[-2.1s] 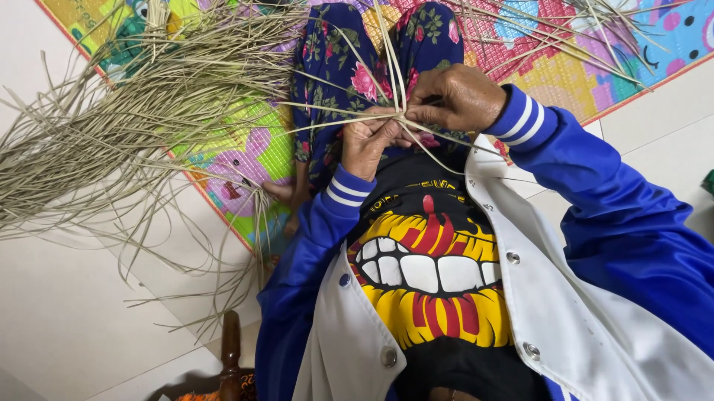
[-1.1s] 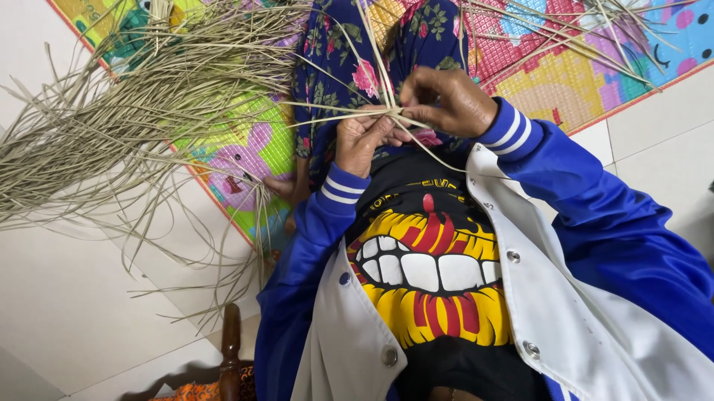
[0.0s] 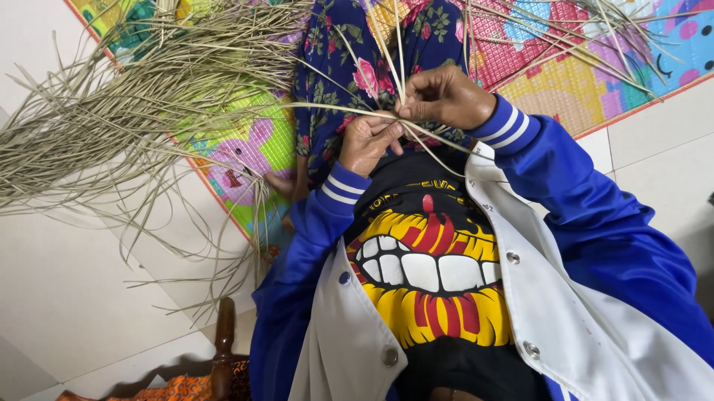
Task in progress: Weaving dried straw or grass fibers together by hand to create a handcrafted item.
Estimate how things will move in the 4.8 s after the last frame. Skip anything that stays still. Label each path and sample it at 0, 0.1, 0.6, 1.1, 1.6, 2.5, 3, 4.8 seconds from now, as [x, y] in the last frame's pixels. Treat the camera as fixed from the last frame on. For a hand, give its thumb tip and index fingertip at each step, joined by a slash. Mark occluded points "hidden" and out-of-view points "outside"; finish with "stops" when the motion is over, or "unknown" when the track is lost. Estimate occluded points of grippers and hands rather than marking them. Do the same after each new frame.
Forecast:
woven straw piece with radiating strands: [398, 118] [398, 117] [395, 108] [392, 105] [365, 113] [372, 111] [373, 112] [396, 115]
left hand: [400, 130]/[403, 121] [400, 128]/[401, 117] [397, 117]/[399, 109] [389, 116]/[395, 105] [397, 120]/[393, 115] [396, 124]/[400, 122] [396, 120]/[399, 123] [398, 118]/[401, 123]
right hand: [401, 114]/[404, 115] [402, 113]/[400, 108] [390, 109]/[393, 104] [401, 93]/[419, 79] [363, 115]/[360, 111] [365, 114]/[360, 108] [362, 106]/[364, 98] [451, 4]/[452, 12]

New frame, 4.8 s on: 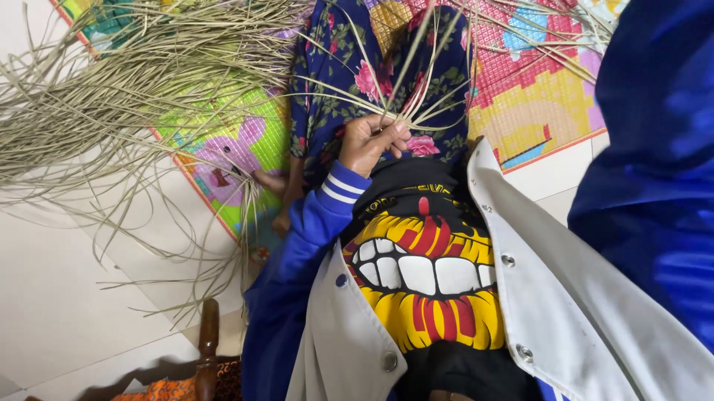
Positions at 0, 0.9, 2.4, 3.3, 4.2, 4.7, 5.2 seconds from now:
right hand: [467, 11]/[466, 19] [405, 105]/[405, 99] [402, 91]/[415, 90] [404, 113]/[402, 107] [400, 115]/[406, 106] [400, 108]/[409, 106] [395, 107]/[400, 98]

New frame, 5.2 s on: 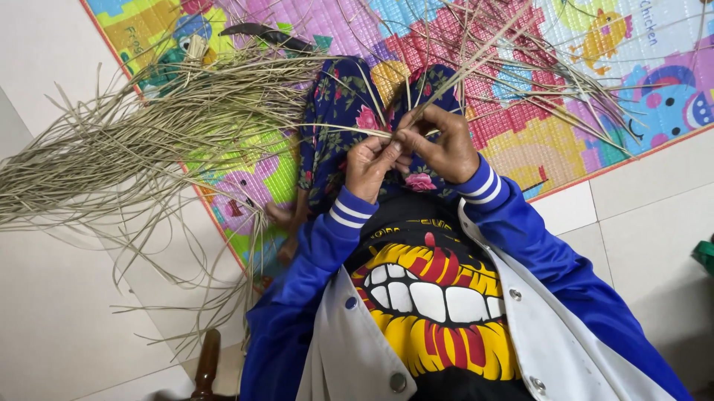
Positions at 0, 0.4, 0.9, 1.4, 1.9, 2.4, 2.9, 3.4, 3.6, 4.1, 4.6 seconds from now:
right hand: [394, 134]/[398, 126] [398, 131]/[401, 119] [402, 143]/[406, 134] [405, 148]/[409, 142] [405, 132]/[413, 132] [409, 136]/[413, 131] [411, 139]/[414, 137] [408, 137]/[408, 139] [407, 140]/[406, 141] [398, 124]/[409, 127] [402, 119]/[408, 124]

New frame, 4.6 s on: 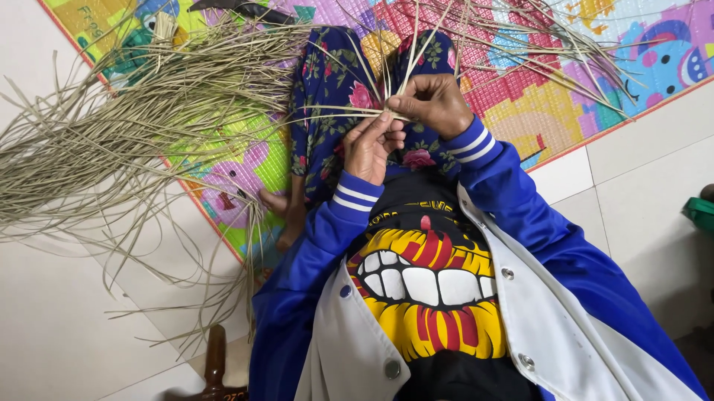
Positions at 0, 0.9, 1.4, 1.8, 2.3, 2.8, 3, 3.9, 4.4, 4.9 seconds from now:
woven straw piece with radiating strands: [390, 113] [387, 107] [361, 109] [361, 103] [355, 102] [349, 107] [344, 102] [364, 92] [363, 109] [362, 110]
left hand: [383, 118]/[391, 116] [374, 112]/[375, 105] [359, 112]/[360, 104] [360, 107]/[362, 97] [355, 109]/[357, 101] [350, 113]/[352, 104] [348, 110]/[348, 99] [366, 99]/[375, 99] [364, 114]/[371, 106] [366, 116]/[369, 105]
right hand: [392, 102]/[398, 107] [236, 347]/[234, 346] [362, 100]/[360, 99] [393, 88]/[391, 89] [406, 94]/[408, 93] [481, 102]/[494, 117] [551, 98]/[566, 112] [515, 224]/[510, 229] [430, 27]/[434, 22] [389, 12]/[390, 9]

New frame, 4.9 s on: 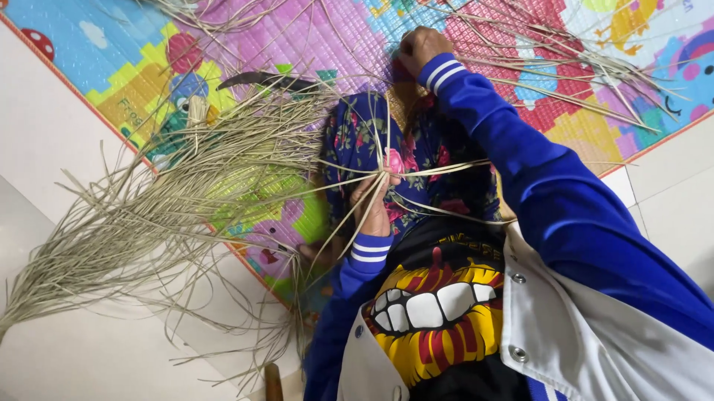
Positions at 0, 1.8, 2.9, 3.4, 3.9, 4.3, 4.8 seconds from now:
woven straw piece with radiating strands: [383, 173] [384, 149] [387, 151] stops
left hand: [387, 179]/[389, 167] [388, 156]/[391, 148] [389, 158]/[389, 146] stops

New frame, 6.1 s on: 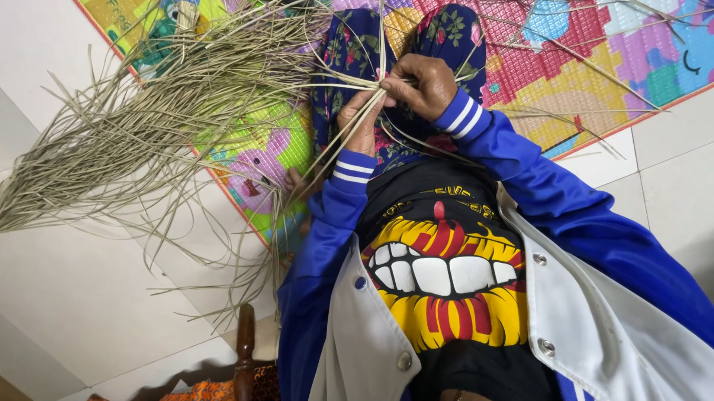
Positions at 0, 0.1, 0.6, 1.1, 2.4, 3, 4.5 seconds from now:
left hand: [384, 98]/[385, 89] [384, 99]/[386, 88] [382, 96]/[387, 89] [382, 95]/[386, 89] [383, 94]/[386, 91] [385, 93]/[390, 91] [387, 84]/[391, 77]
right hand: [384, 82]/[395, 85] [385, 79]/[397, 82] [387, 85]/[395, 86] [393, 90]/[397, 89] [416, 98]/[415, 91] [402, 107]/[405, 106] [407, 90]/[408, 89]

